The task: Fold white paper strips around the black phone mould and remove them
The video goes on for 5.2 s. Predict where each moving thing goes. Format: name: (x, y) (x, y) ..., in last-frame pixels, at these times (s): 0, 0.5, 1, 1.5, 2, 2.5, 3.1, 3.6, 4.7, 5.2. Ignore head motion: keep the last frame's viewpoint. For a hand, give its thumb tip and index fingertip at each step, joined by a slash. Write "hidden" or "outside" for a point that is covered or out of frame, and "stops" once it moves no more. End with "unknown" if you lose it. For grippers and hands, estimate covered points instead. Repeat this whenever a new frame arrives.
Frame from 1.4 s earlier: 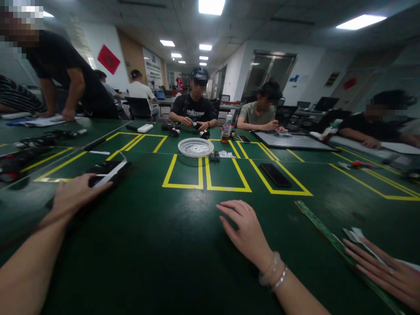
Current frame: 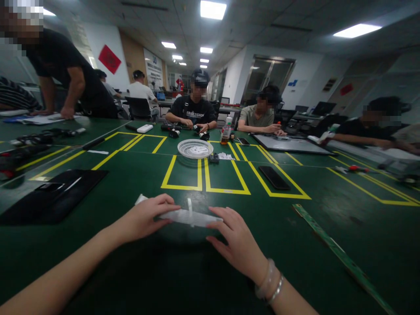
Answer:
black rectangular mould plate: (58, 194) (58, 194) (62, 190) (163, 194) (193, 222) (190, 219) (189, 218) (187, 218) hidden (66, 184)
white flat strip: (182, 216) (212, 189) (254, 198) (251, 198) (242, 191) (186, 231) (186, 233) (183, 231) hidden hidden
left hand: (168, 217)/(181, 208) (136, 187)/(127, 173) (94, 188)/(76, 195) (160, 213)/(162, 188) (186, 257)/(198, 219) (181, 240)/(192, 234) (185, 248)/(192, 234) (181, 249)/(193, 214) unknown
right hand: (213, 236)/(208, 226) (232, 208)/(230, 199) (256, 193)/(254, 190) (254, 193)/(250, 190) (245, 196)/(241, 191) (212, 239)/(204, 235) (212, 245)/(203, 235) (217, 229)/(211, 223) (224, 226)/(223, 229) (223, 226)/(222, 229)

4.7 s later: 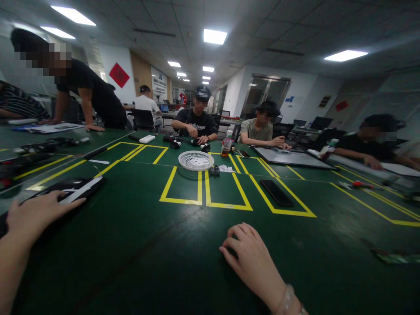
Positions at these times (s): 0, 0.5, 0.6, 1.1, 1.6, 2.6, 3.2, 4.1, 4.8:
black rectangular mould plate: hidden (61, 202) (61, 202) (61, 202) (61, 202) (69, 200) (196, 245) (190, 239) (162, 217)
white flat strip: hidden hidden hidden (137, 199) (188, 249) (260, 218) (250, 214) (186, 251) (155, 224)
right hand: (224, 246)/(224, 251) (224, 247)/(222, 250) (224, 247)/(223, 249) (223, 245)/(216, 238) (213, 266)/(210, 256) (262, 214)/(254, 213) (253, 212)/(249, 207) (214, 266)/(205, 257) (222, 245)/(212, 235)

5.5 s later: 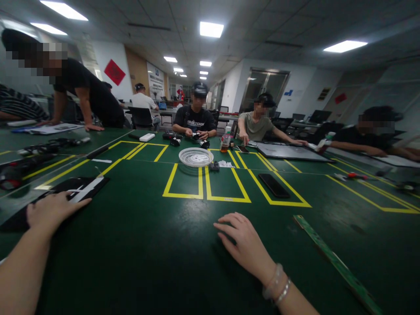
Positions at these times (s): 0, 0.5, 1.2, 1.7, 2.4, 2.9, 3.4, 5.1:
black rectangular mould plate: (62, 198) (59, 199) (59, 199) (64, 196) (155, 192) (190, 231) (189, 228) (53, 199)
white flat strip: (75, 199) (83, 198) (189, 234) (251, 205) (257, 198) (193, 207) (185, 238) (68, 198)
left hand: (91, 195)/(68, 195) (99, 190)/(94, 192) (170, 235)/(187, 223) (100, 192)/(79, 198) (153, 211)/(152, 189) (182, 263)/(192, 238) (176, 254)/(182, 237) (91, 194)/(65, 203)
right hand: (223, 234)/(214, 226) (224, 232)/(214, 225) (212, 256)/(208, 241) (254, 202)/(252, 199) (260, 202)/(256, 198) (219, 230)/(209, 221) (214, 251)/(205, 242) (222, 231)/(221, 233)

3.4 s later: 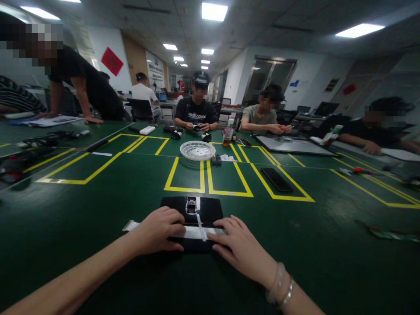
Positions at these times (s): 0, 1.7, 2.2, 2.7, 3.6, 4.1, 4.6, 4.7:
black rectangular mould plate: (192, 223) (53, 193) (44, 198) (44, 198) (44, 198) (56, 195) (89, 185) (122, 180)
white flat strip: (187, 232) (69, 191) (76, 189) (83, 187) (190, 236) (259, 199) stops
left hand: (178, 247)/(185, 231) (92, 187)/(67, 196) unknown
right hand: (216, 245)/(207, 236) (225, 226)/(223, 227) (225, 228)/(228, 234) (226, 226)/(227, 231) (214, 246)/(207, 235) (260, 195)/(257, 192) (264, 197)/(258, 192) (264, 197)/(258, 192)

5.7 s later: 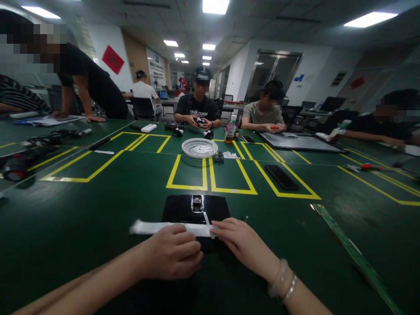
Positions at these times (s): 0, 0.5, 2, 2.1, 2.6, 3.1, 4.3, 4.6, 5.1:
black rectangular mould plate: (196, 220) (196, 220) (83, 185) (83, 185) (83, 187) (83, 187) (97, 184) (100, 184) (193, 213)
white flat strip: (189, 229) (197, 232) (92, 189) (93, 189) (97, 188) (189, 211) (266, 198) stops
left hand: (198, 260)/(200, 255) (194, 251)/(200, 235) (109, 189)/(95, 184) (107, 190)/(94, 186) (110, 185)/(100, 187) (177, 216)/(183, 206) unknown
right hand: (223, 235)/(209, 229) (218, 245)/(208, 236) (234, 222)/(226, 214) (234, 222)/(226, 214) (233, 222)/(224, 214) (223, 234)/(215, 224) (266, 193)/(269, 190) (265, 195)/(259, 194) (269, 195)/(262, 193)

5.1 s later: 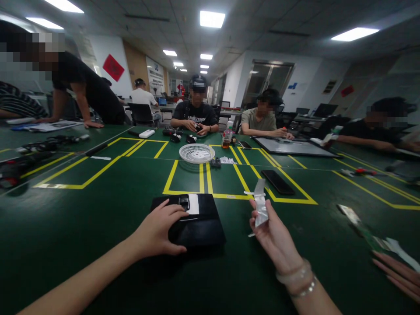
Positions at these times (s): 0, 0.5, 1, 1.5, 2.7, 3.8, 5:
black rectangular mould plate: (188, 220) (192, 228) (190, 226) (190, 227) (75, 190) (66, 198) (68, 198)
white flat strip: (261, 202) (232, 189) (187, 237) (184, 236) (86, 193) (100, 193) (257, 193)
left hand: (183, 250)/(190, 215) (189, 258)/(195, 223) (186, 246)/(191, 239) (190, 263)/(196, 221) (105, 188)/(86, 187) (111, 192)/(104, 189) (110, 192)/(90, 193)
right hand: (265, 200)/(257, 198) (238, 212)/(234, 201) (218, 245)/(205, 239) (216, 249)/(206, 237) (227, 228)/(219, 215) (228, 228)/(220, 217) (256, 201)/(260, 194)

